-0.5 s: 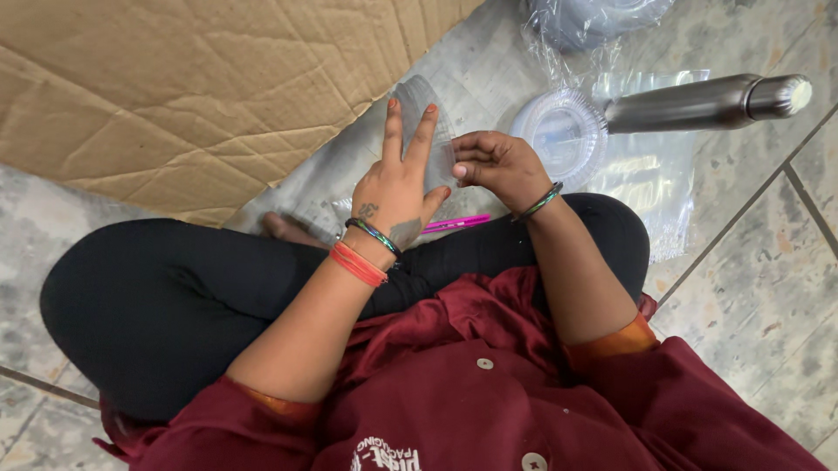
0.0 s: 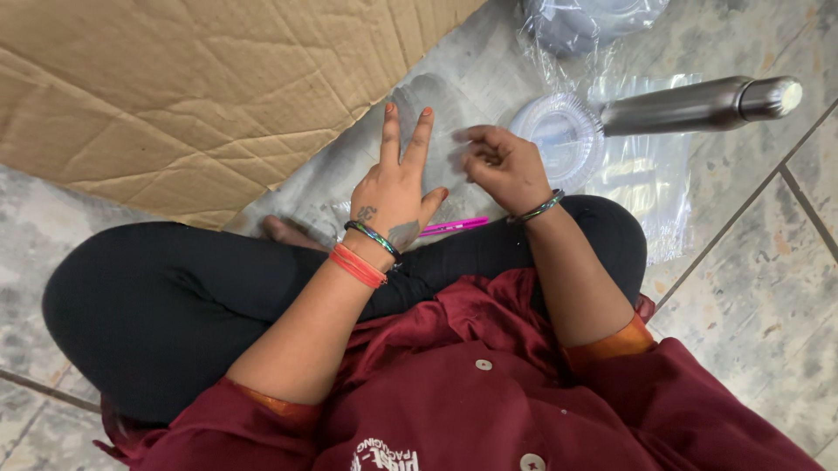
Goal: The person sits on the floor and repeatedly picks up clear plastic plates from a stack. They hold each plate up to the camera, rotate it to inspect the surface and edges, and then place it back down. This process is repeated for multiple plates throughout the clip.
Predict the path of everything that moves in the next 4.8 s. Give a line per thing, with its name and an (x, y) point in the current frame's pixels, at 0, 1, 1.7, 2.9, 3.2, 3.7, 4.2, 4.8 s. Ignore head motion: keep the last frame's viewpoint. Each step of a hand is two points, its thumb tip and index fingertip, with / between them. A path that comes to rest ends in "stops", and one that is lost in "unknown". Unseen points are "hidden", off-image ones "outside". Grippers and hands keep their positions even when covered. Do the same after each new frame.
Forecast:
small stack of clear plastic plates: (429, 133) (416, 166) (415, 195) stops
thick stack of clear plastic plates: (557, 139) (557, 139) (557, 148) (589, 234) (582, 366) (536, 353) (578, 378) (585, 378)
left hand: (441, 199)/(424, 108) (391, 139)/(393, 83) (388, 150)/(354, 92) (545, 267)/(499, 185) outside/(654, 414) (558, 415)/(586, 342) (587, 446)/(614, 368) (591, 457)/(613, 365)
right hand: (464, 159)/(460, 137) (514, 175)/(524, 138) (566, 126)/(608, 109) (636, 235)/(610, 168) (573, 325)/(540, 277) (544, 345)/(555, 356) (584, 428)/(585, 375) (595, 425)/(591, 379)

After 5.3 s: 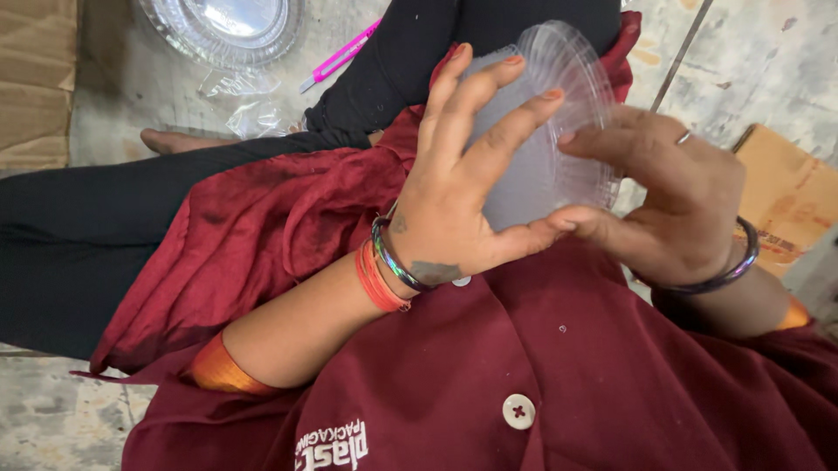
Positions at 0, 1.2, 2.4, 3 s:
left hand: (567, 225)/(553, 100) (576, 243)/(555, 93) (590, 276)/(549, 74) (503, 234)/(514, 87)
right hand: (549, 213)/(579, 146) (566, 197)/(558, 157) (549, 205)/(574, 135) (559, 189)/(538, 157)

